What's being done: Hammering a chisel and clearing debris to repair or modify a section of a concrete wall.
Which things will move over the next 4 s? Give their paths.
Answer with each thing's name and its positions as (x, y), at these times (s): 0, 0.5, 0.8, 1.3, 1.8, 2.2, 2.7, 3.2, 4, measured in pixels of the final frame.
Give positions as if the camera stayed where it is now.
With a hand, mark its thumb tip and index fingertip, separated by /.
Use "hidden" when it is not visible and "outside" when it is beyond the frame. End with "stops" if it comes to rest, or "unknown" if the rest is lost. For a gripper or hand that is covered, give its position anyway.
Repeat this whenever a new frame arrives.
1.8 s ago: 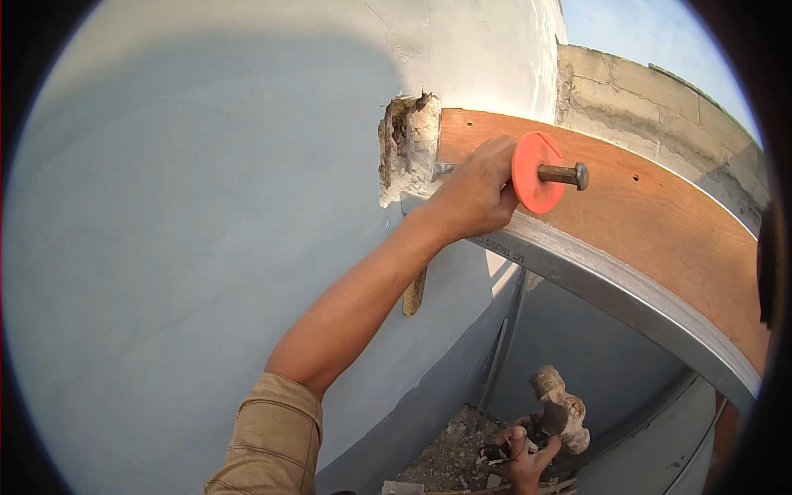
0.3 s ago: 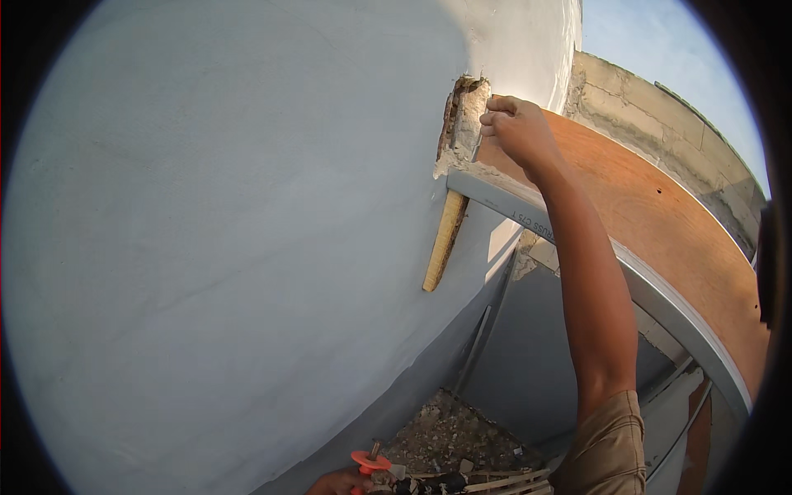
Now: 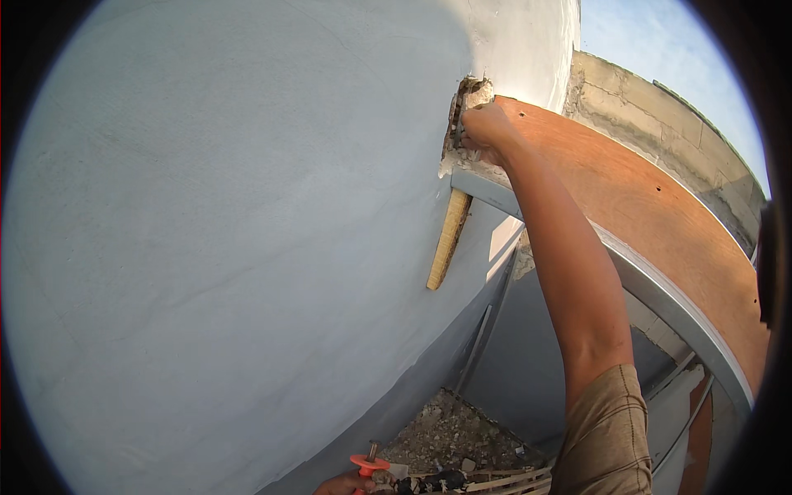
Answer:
right hand: (468, 123)/(464, 128) (461, 138)/(461, 126) (459, 118)/(463, 109) (455, 133)/(472, 149) (452, 165)/(461, 159) (486, 169)/(512, 187) (454, 179)/(461, 145) (473, 170)/(453, 150) (431, 407)/(417, 388)

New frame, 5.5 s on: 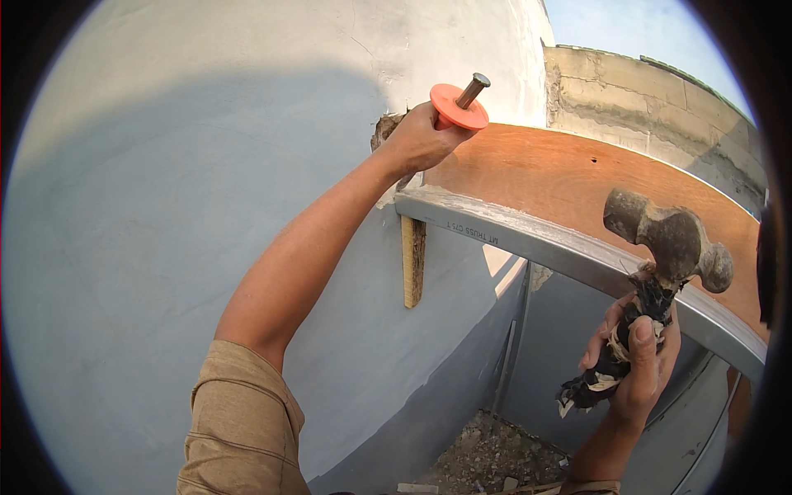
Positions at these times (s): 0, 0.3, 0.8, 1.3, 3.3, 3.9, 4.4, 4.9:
steel chisel with orange hand guard: (447, 120) (452, 114) (443, 111) (444, 122) (466, 135) (479, 165) (468, 221) (459, 249)
ball-peen hammer with black wrapped handle: (646, 306) (686, 91) (659, 72) (650, 117) (679, 282) (626, 247) (573, 330) (542, 404)
left hand: (475, 126)/(465, 120) (479, 121)/(470, 112) (470, 121)/(461, 114) (468, 134)/(463, 121) (488, 154)/(482, 137) (487, 183)/(482, 169) (485, 233)/(480, 216) (477, 257)/(482, 239)
right hand: (654, 317)/(634, 279) (681, 49)/(654, 55) (634, 13)/(611, 26) (601, 86)/(591, 110) (743, 200)/(709, 154) (616, 238)/(604, 221) (543, 326)/(552, 301) (506, 416)/(531, 383)

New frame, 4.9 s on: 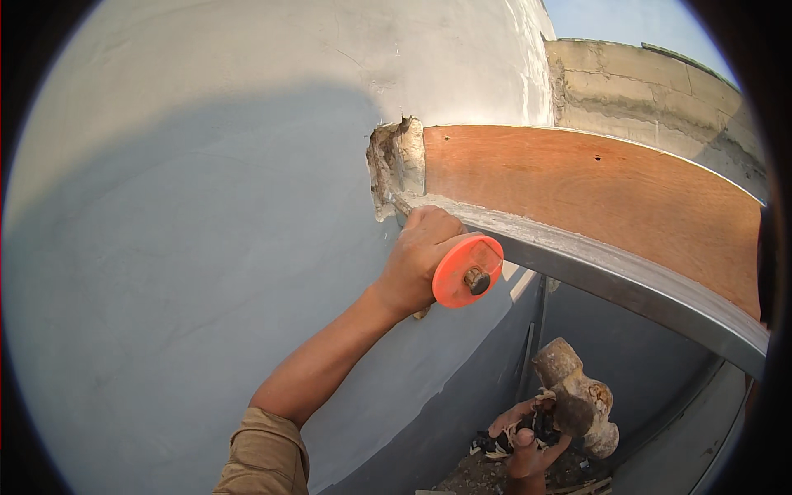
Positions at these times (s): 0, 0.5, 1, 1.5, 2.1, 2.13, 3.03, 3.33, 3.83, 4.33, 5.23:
steel chisel with orange hand guard: (458, 261) (442, 262) (432, 274) (432, 286) (402, 303) (400, 302) (417, 289) (397, 295) (385, 301) (391, 303) (395, 285)
ball-peen hammer with black wrapped handle: (548, 418) (586, 438) (549, 438) (499, 426) (371, 418) (371, 425) (495, 421) (445, 375) (475, 425) (455, 436) (458, 445)
left hand: (477, 269)/(481, 251) (464, 259)/(466, 245) (459, 268)/(458, 254) (461, 281)/(452, 272) (437, 286)/(429, 280) (437, 286)/(428, 280) (456, 262)/(448, 257) (437, 270)/(430, 261) (426, 273)/(415, 270) (420, 299)/(421, 287) (413, 292)/(425, 270)
right hand: (511, 431)/(538, 396) (547, 432)/(580, 406) (492, 415)/(503, 417) (444, 404)/(461, 394) (379, 427)/(381, 412) (380, 436)/(382, 419) (462, 418)/(462, 414) (430, 392)/(433, 386) (446, 420)/(457, 413) (426, 432)/(443, 417) (411, 410)/(439, 398)

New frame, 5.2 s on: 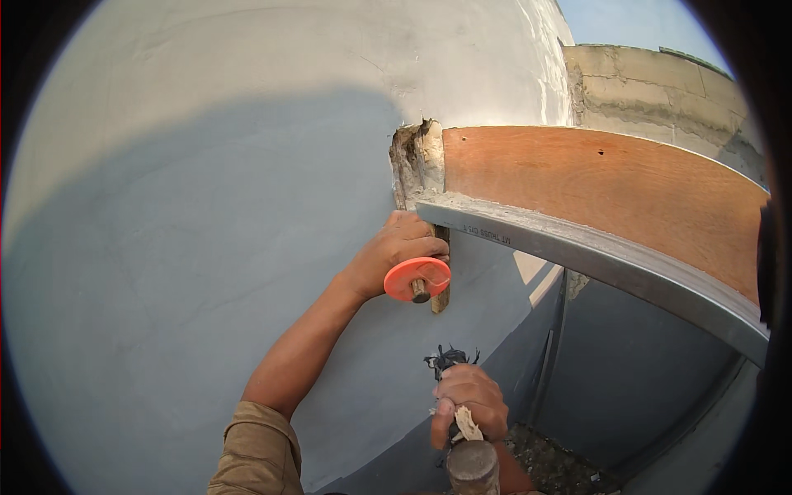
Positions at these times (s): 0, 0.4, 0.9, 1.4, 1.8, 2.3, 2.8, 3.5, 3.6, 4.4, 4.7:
steel chisel with orange hand guard: (413, 272) (415, 269) (416, 273) (447, 307) (391, 262) (392, 261) (391, 254) (400, 172) (396, 94) (385, 449) (371, 467)
ball-peen hammer with black wrapped handle: (465, 427) (448, 383) (457, 388) (485, 408) (488, 422) (440, 451) (401, 336) (465, 427) (470, 425) (428, 463) (412, 479)
left hand: (430, 279)/(441, 258) (435, 268)/(440, 255) (436, 269)/(441, 256) (471, 296)/(466, 288) (427, 257)/(413, 246) (426, 257)/(412, 249) (422, 257)/(410, 246) (427, 171)/(419, 166) (417, 99)/(412, 103) (386, 460)/(409, 458) (369, 474)/(400, 470)
right hand: (422, 389)/(450, 379) (425, 379)/(449, 372) (425, 360)/(444, 360) (443, 402)/(465, 385) (450, 403)/(466, 395) (408, 398)/(433, 408) (395, 370)/(421, 353) (438, 426)/(446, 421) (443, 428)/(456, 424) (429, 484)/(435, 481) outside

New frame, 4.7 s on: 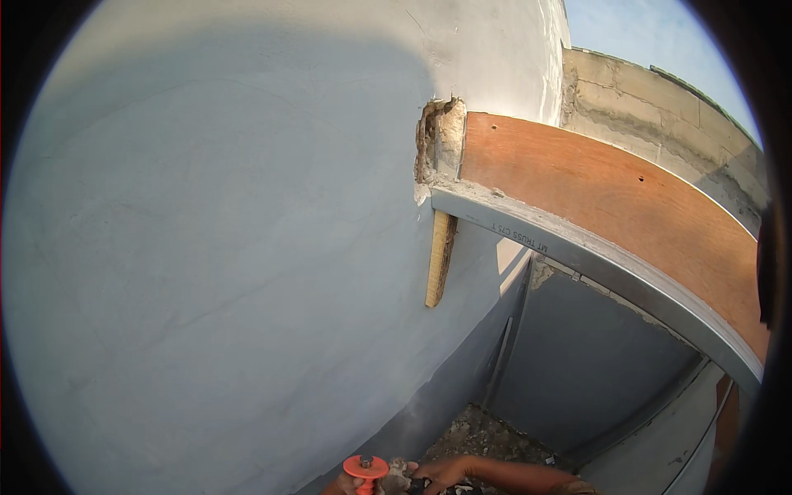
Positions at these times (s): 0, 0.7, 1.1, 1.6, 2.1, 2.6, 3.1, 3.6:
steel chisel with orange hand guard: (366, 473) (357, 480) (375, 480) (381, 484) (379, 485) (361, 472) (398, 416) (558, 309)
ball-peen hammer with black wrapped handle: (412, 481) (404, 480) (416, 485) (418, 490) (418, 491) (402, 476) (445, 458) (452, 458)
left hand: (367, 481)/(397, 472) outside/(388, 478) outside/(401, 482) outside/(406, 482) (379, 494)/(393, 477) (372, 485)/(387, 468) (422, 435)/(419, 421) (549, 305)/(571, 293)
right hand: outside (444, 191)/(449, 170) (443, 196)/(436, 174) (442, 185)/(443, 170) (432, 196)/(452, 178) (424, 390)/(405, 350) (439, 485)/(434, 471) (446, 476)/(445, 463)

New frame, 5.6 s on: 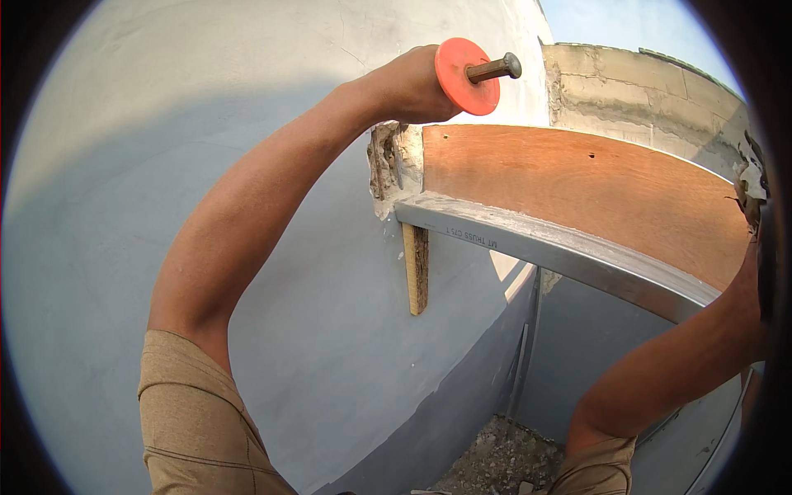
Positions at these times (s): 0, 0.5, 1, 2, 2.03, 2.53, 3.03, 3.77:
steel chisel with orange hand guard: (455, 80) (452, 67) (448, 60) (433, 50) (433, 54) (469, 20) (477, 46) (490, 65)
ball-peen hammer with black wrapped handle: hidden (735, 148) (723, 117) (574, 99) (574, 101) (706, 239) (711, 265) hidden
left hand: (471, 102)/(474, 92) (469, 83)/(466, 81) (458, 76)/(465, 72) (450, 60)/(454, 58) (452, 61)/(456, 60) (529, 39)/(519, 17) (506, 71)/(498, 62) (507, 85)/(500, 75)

